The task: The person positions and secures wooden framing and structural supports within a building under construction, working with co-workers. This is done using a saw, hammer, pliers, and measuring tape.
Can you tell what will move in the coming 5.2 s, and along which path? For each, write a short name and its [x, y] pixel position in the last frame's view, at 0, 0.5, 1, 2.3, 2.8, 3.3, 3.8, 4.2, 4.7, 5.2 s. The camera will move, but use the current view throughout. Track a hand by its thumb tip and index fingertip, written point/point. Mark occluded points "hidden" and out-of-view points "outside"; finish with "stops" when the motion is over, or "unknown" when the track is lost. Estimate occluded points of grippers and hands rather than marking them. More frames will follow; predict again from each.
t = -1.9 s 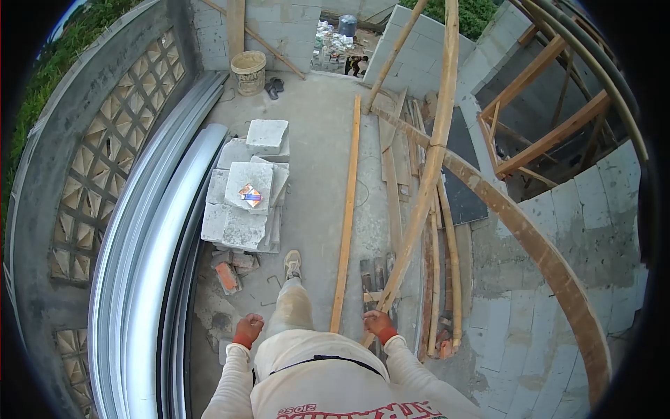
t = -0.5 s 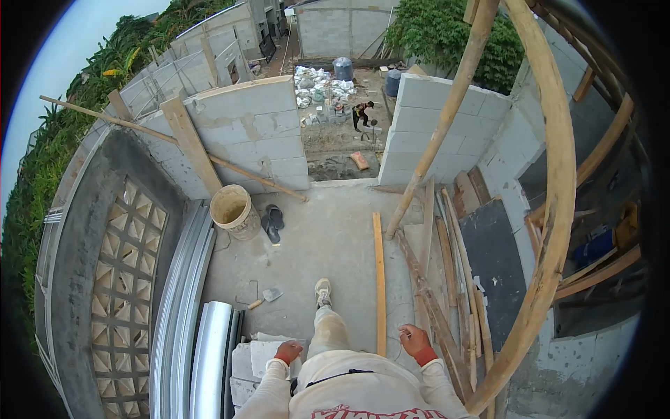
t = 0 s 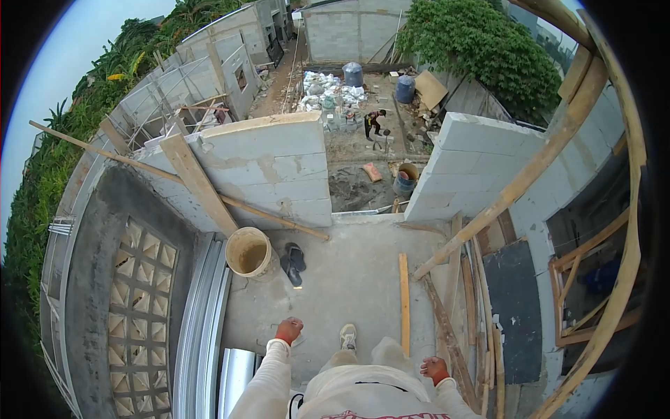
left hand: [301, 324]/[300, 325] [314, 298]/[314, 299] [327, 243]/[327, 245] [355, 198]/[355, 199] [381, 181]/[383, 183] [487, 161]/[495, 154] [539, 175]/[541, 148] [550, 182]/[549, 156] [545, 181]/[545, 159] [545, 182]/[545, 162]
right hand: [426, 363]/[422, 362] [427, 318]/[423, 319] [429, 248]/[426, 246] [376, 280]/[375, 282] [411, 269]/[412, 270] [528, 350]/[536, 355] [576, 359]/[601, 365] [584, 356]/[604, 359] [585, 355]/[596, 361] [585, 354]/[595, 362]

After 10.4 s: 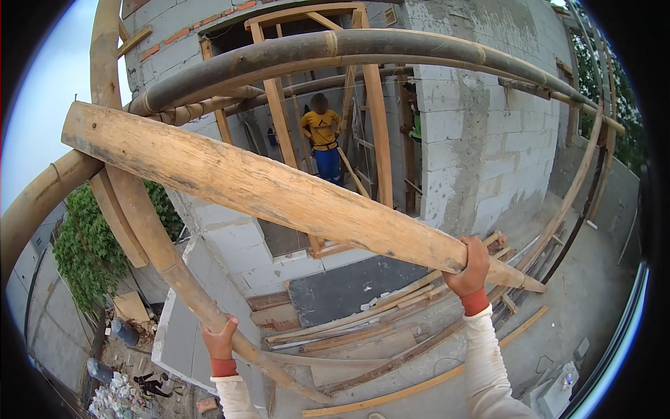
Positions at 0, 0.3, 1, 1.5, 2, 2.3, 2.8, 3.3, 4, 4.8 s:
right hand: [446, 258]/[460, 242] [445, 258]/[460, 241] [442, 258]/[460, 240] [445, 257]/[460, 241] [445, 260]/[456, 235] [431, 305]/[446, 283] [279, 382]/[276, 365] [282, 413]/[283, 399] [381, 348]/[390, 324] [410, 247]/[417, 217]

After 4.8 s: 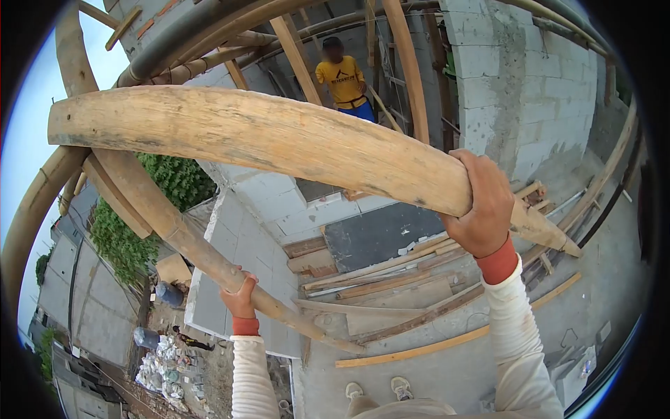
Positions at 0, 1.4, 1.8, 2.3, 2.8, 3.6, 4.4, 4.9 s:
right hand: [446, 194]/[455, 156] [448, 197]/[463, 158] stops

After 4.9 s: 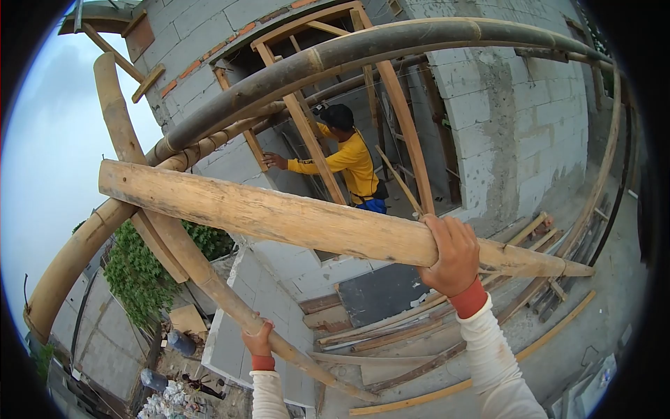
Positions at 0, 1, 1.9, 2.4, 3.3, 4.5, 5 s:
right hand: [424, 252]/[427, 220] [417, 251]/[423, 220] [420, 252]/[427, 219] [419, 253]/[424, 221] [418, 252]/[422, 221] [412, 249]/[418, 221] [408, 249]/[417, 223]

